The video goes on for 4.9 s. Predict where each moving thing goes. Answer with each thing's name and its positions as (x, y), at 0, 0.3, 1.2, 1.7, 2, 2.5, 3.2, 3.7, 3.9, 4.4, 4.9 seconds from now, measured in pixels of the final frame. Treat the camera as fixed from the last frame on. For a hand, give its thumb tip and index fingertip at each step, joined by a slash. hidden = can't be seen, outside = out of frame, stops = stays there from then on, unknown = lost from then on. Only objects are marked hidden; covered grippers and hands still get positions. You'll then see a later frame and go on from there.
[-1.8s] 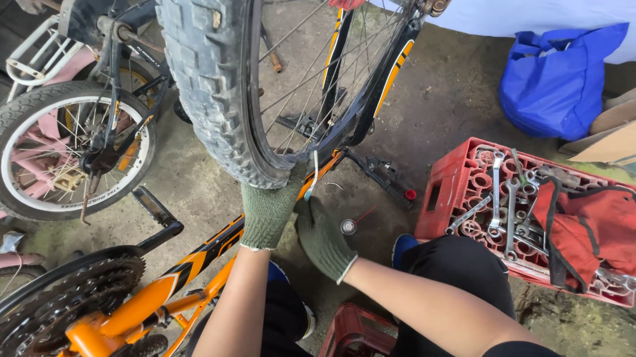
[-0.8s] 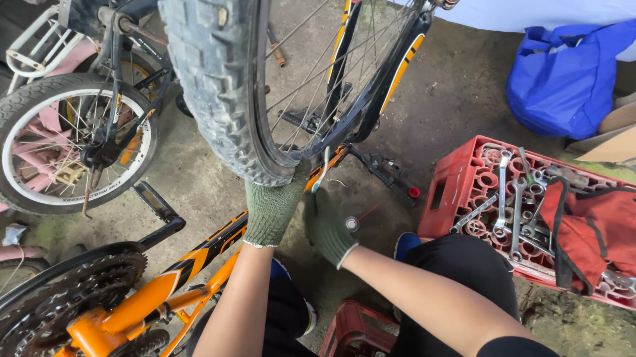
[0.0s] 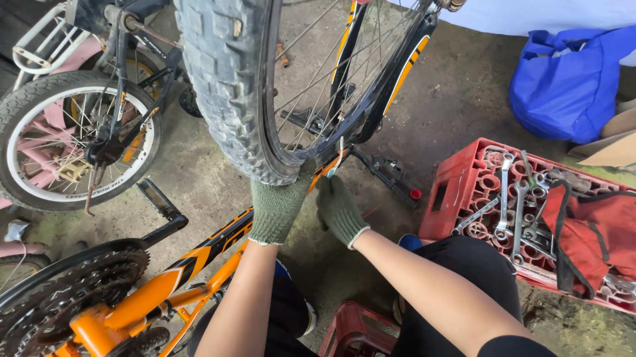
small white and teal cleaning brush: (338, 162) (319, 183) (334, 155) (365, 136) (351, 150) (351, 149) (348, 153) (331, 145) (335, 147) (335, 152) (334, 154)
bicycle wheel with knobby gray tire: (285, 69) (289, 71) (295, 72) (296, 72) (298, 74) (294, 77) (296, 75) (301, 70) (305, 71) stops
right hand: (324, 178)/(323, 191) (302, 208)/(307, 218) (340, 182)/(349, 177) (369, 163)/(373, 156) (352, 175)/(361, 169) (357, 174)/(361, 180) (355, 174)/(365, 168) (342, 170)/(350, 168) (349, 178)/(353, 174) (348, 184)/(353, 178) (344, 186)/(352, 182)

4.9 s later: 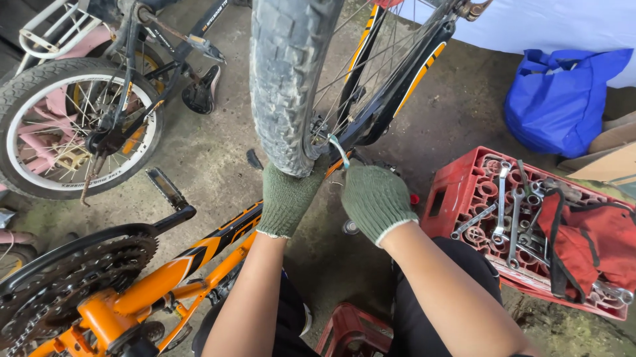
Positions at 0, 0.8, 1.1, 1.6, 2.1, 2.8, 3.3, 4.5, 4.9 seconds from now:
small white and teal cleaning brush: (341, 153) (346, 150) (332, 154) (342, 158) (332, 159) (345, 160) (346, 159) (327, 167) (332, 164)
bicycle wheel with knobby gray tire: (323, 69) (314, 69) (304, 65) (301, 65) (298, 63) (310, 68) (314, 67) (300, 64) (301, 65)
left hand: (325, 159)/(315, 148) (321, 162)/(310, 156) (320, 162)/(312, 157) (321, 160)/(313, 155) (321, 163)/(310, 150) (328, 167)/(301, 139) (317, 168)/(291, 138) (314, 162)/(293, 143) (313, 162)/(291, 138)
right hand: (349, 184)/(356, 181) (354, 175)/(362, 175) (340, 175)/(349, 180) (344, 179)/(354, 180) (321, 187)/(329, 195) (328, 180)/(328, 192) (336, 172)/(332, 187) (314, 195)/(322, 204) (320, 188)/(326, 201)

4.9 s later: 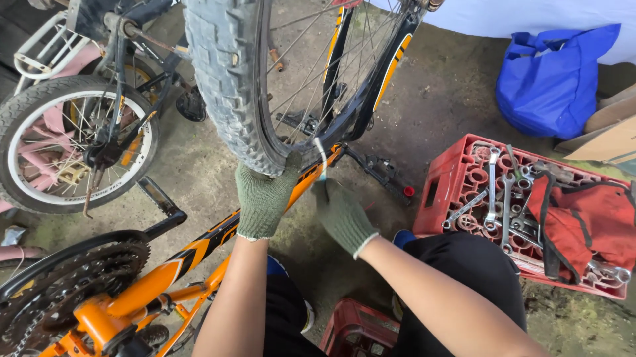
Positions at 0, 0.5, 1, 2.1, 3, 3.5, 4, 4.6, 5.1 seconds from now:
small white and teal cleaning brush: (323, 163) (327, 158) (313, 165) (308, 168) (325, 159) (331, 140) (338, 134) (327, 144) (337, 144)
left hand: (300, 162)/(277, 140) (299, 158)/(283, 143) (305, 163)/(284, 143) (302, 161)/(281, 141) (301, 157)/(280, 146) (313, 159)/(291, 143) (318, 156)/(296, 143) (323, 163)/(299, 150) (317, 163)/(295, 149)
right hand: (312, 187)/(320, 200) (320, 175)/(314, 186) (305, 178)/(299, 191) (303, 181)/(307, 189) (315, 190)/(328, 193) (340, 161)/(350, 144) (341, 146)/(345, 143) (334, 159)/(343, 166) (344, 158)/(351, 164)

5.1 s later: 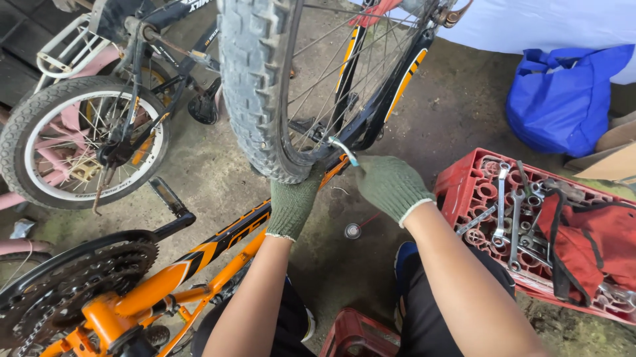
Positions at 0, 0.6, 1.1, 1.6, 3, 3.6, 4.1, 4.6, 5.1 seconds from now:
small white and teal cleaning brush: (347, 152) (349, 145) (345, 148) (344, 148) (337, 150) (333, 163) (360, 144) (348, 155) (336, 168)
left hand: (327, 170)/(305, 155) (324, 169)/(311, 157) (325, 177)/(310, 161) (330, 173)/(310, 154) (330, 170)/(314, 160) (331, 169)/(313, 152) (332, 167)/(304, 151) (334, 171)/(310, 155) (330, 172)/(315, 164)
right hand: (354, 166)/(360, 172) (347, 169)/(355, 174) (351, 171)/(360, 171) (354, 172)/(364, 178) (346, 170)/(353, 174) (340, 183)/(346, 182) (354, 160)/(348, 175) (337, 176)/(332, 189) (320, 191)/(314, 198)

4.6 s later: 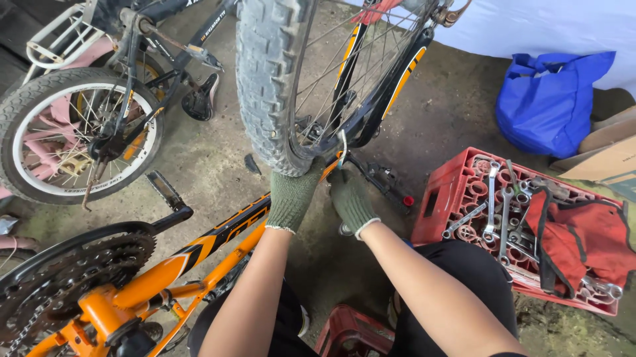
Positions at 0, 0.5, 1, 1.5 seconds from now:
small white and teal cleaning brush: (344, 151) (331, 164) (328, 168) (329, 171)
left hand: (330, 167)/(306, 151) (327, 168)/(311, 159) (327, 165)/(316, 160) (333, 170)/(308, 149)
right hand: (333, 172)/(328, 185) (316, 187)/(309, 194) (320, 193)/(315, 201) (321, 194)/(318, 201)

